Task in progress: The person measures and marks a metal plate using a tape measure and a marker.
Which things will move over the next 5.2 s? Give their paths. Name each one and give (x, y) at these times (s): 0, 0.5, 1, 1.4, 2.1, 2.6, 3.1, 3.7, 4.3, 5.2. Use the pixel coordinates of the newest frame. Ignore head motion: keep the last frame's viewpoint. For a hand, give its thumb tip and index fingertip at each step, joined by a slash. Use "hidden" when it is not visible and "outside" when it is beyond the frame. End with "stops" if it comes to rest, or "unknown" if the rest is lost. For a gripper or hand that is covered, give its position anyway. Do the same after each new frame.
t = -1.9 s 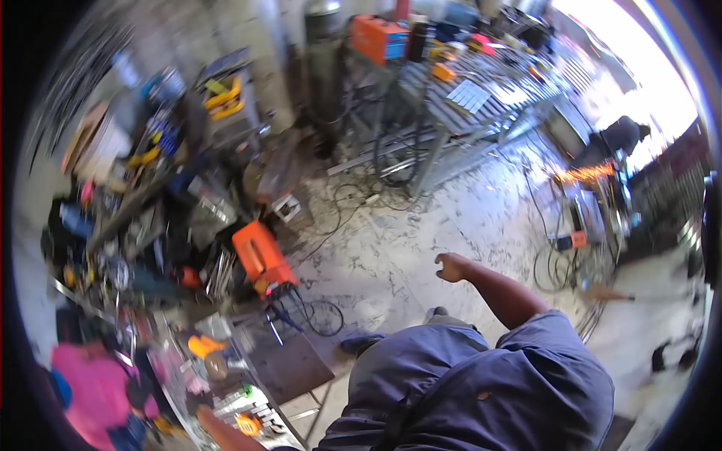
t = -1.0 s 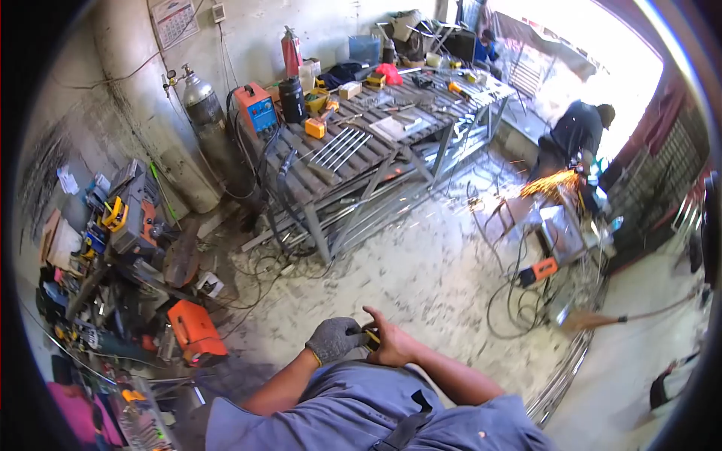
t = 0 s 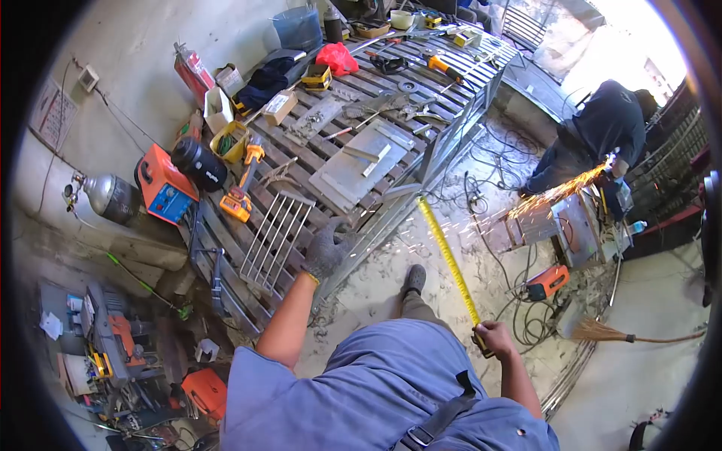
yellow and black tape measure: (483, 341) (513, 236) (499, 215) (476, 194) (486, 221) (486, 233) (410, 179) (314, 227) (311, 255) (304, 252)
short flat metal bar: (361, 154) (366, 152) (340, 131) (328, 126) (345, 145) (355, 155) (351, 160) stops
left hand: (354, 236)/(345, 224) (357, 162)/(357, 145) (338, 128)/(345, 130) (323, 125)/(334, 122) (373, 151)/(365, 143) (378, 159)/(375, 152) (378, 173)/(382, 172) (305, 218)/(309, 211) (303, 247)/(302, 240) (296, 245)/(301, 236)
right hand: (477, 325)/(474, 332) (503, 223)/(503, 233) (491, 200)/(490, 209) (468, 179)/(469, 188) (481, 206)/(481, 216) (480, 214)/(479, 224) (405, 142)/(418, 148) (379, 171)/(376, 156) (369, 175)/(360, 155) (354, 166)/(348, 145)

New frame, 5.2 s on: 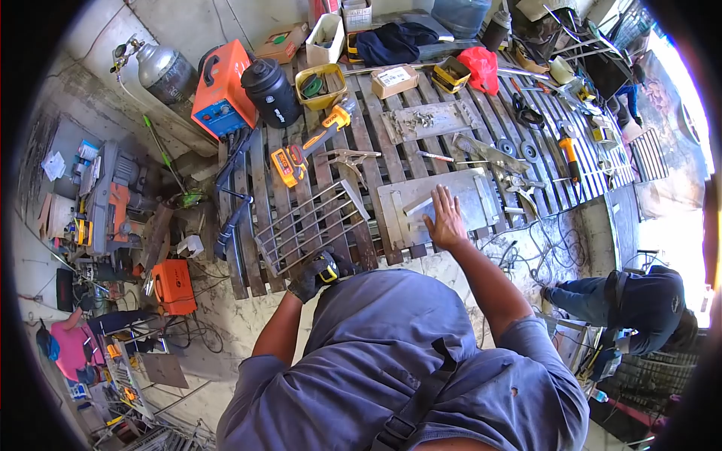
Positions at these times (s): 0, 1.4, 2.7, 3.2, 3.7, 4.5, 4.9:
yellow and black tape measure: (326, 271) (327, 271) (326, 271) (381, 237) (411, 239) (482, 266) (517, 298)
short flat metal bar: (422, 204) (422, 204) (422, 204) (422, 204) (422, 204) (438, 196) (422, 169)
short flat metal bar: hidden hidden (419, 237) (418, 221) (435, 229) (443, 224) (443, 224)
left hand: (323, 263)/(333, 249) (321, 262)/(332, 252) (319, 261)/(334, 251) (392, 238)/(383, 225) (424, 228)/(421, 221) (440, 202)/(433, 180) (420, 177)/(422, 166)
right hand: (425, 216)/(435, 190) (408, 228)/(410, 205) (415, 252)/(416, 224) (412, 223)/(416, 212) (440, 220)/(438, 228) (485, 267)/(480, 253) (533, 300)/(517, 280)

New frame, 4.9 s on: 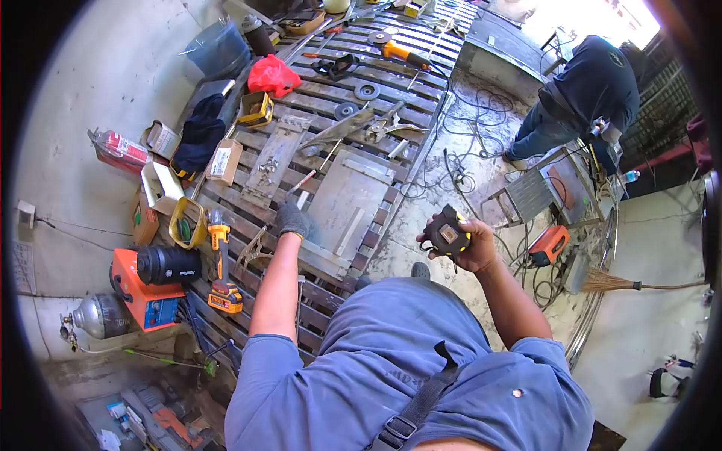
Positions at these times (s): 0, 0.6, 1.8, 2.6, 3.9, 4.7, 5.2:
yellow and black tape measure: (447, 232) (374, 265) (334, 282) (351, 256) (360, 243) stops
short flat metal bar: (301, 202) (326, 246) hidden (243, 276) (223, 269) stops
left hand: (305, 210)/(298, 201) (337, 255)/(335, 244) (309, 281)/(306, 283) (227, 280)/(222, 272) (210, 277)/(208, 266) stops
right hand: (462, 220)/(434, 218) (387, 269)/(353, 236) (336, 298)/(303, 252) (341, 260)/(348, 255) (350, 250)/(365, 245) stops

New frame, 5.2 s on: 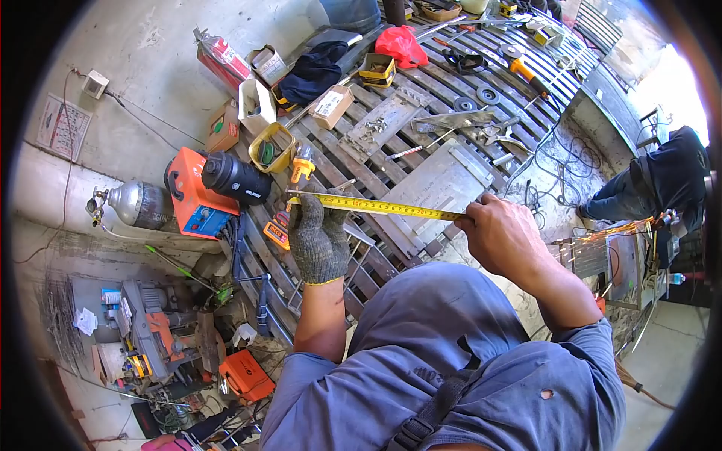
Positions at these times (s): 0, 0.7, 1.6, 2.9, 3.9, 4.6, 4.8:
yellow and black tape measure: (475, 220) (476, 220) (470, 228) (462, 227) (517, 270) (548, 302) (560, 310)
short flat metal bar: (322, 195) (347, 208) (358, 203) (326, 204) (343, 254) hidden hidden
left hand: (306, 199)/(306, 187) (335, 200)/(358, 197) (321, 202)/(331, 182) (291, 204)/(307, 179) (345, 249)/(361, 254) (619, 409)/(639, 361) (634, 386)/(640, 346)
right hand: (465, 222)/(476, 224) (468, 220)/(478, 226) (464, 229)/(476, 233) (460, 227)/(471, 234) (499, 260)/(512, 266) (533, 304)/(541, 300) (546, 312)/(551, 307)

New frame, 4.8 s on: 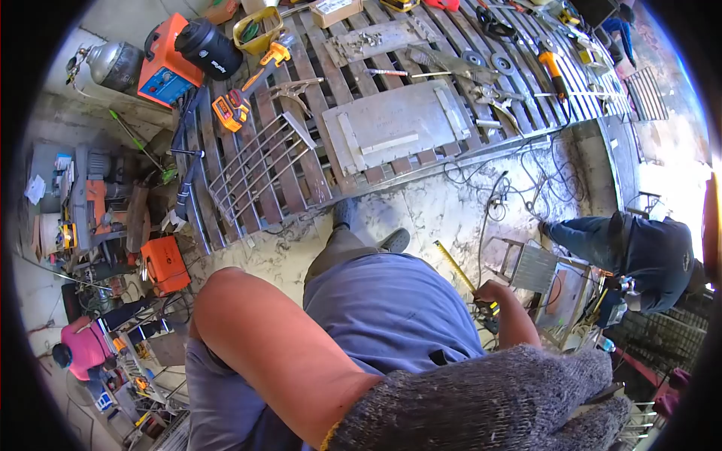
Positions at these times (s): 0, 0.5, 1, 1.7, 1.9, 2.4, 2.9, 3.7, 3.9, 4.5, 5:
yellow and black tape measure: (486, 306) (466, 336) (432, 356) (400, 353) (359, 356) (269, 381) (312, 322) (413, 249) (408, 251) (377, 221) (390, 230)
short flat metal bar: hidden hidden (278, 396) (210, 339) (207, 341) (199, 351) (217, 276) (260, 162) (269, 145) hidden hidden
metal rack with parallel rods: (262, 167) (262, 167) (262, 167) (262, 167) (262, 167) (262, 167) (262, 167) (275, 157) (266, 166) (260, 161) (265, 160)
left hand: outside/(591, 403) outside (271, 402)/(280, 384) (195, 325)/(197, 318) (194, 331)/(193, 319) (205, 358)/(206, 337) (232, 273)/(235, 270) (282, 167)/(264, 143) (277, 165)/(264, 141) (272, 158)/(254, 139) (275, 164)/(261, 142)
right hand: (471, 300)/(477, 297) (456, 323)/(464, 327) (423, 348)/(428, 346) (389, 340)/(395, 343) (348, 343)/(356, 345) (259, 377)/(267, 375) (303, 320)/(312, 321) (407, 238)/(410, 248) (404, 240)/(405, 251) (372, 215)/(375, 225) (385, 225)/(388, 231)

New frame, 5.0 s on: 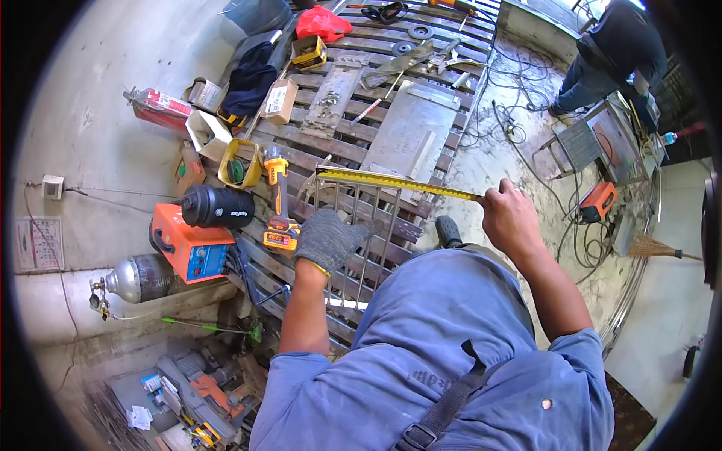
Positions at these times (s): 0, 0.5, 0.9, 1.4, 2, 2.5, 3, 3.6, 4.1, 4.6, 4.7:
yellow and black tape measure: (491, 202) (496, 198) (496, 196) (492, 196) (493, 193) (491, 190) (491, 189) (491, 191) (490, 194) (482, 219) (472, 223)
metal rack with parallel rods: (355, 241) (355, 240) (355, 240) (356, 237) (356, 237) (354, 238) (355, 238) (355, 238) (355, 240) (385, 249) (387, 249)
left hand: (372, 234)/(342, 231) (370, 235)/(367, 227) (357, 231)/(373, 224) (369, 230)/(372, 221) (367, 229)/(375, 219) (363, 226)/(374, 219) (362, 226)/(374, 218) (356, 225)/(378, 217) (371, 231)/(370, 222) (405, 248)/(380, 240) (404, 249)/(382, 236)
right hand: (485, 201)/(489, 204) (493, 198)/(495, 199) (491, 194)/(495, 197) (486, 195)/(492, 199) (490, 193)/(492, 195) (486, 190)/(491, 193) (485, 189)/(491, 191) (485, 190)/(491, 193) (484, 193)/(490, 197) (475, 215)/(480, 220) (464, 220)/(472, 228)

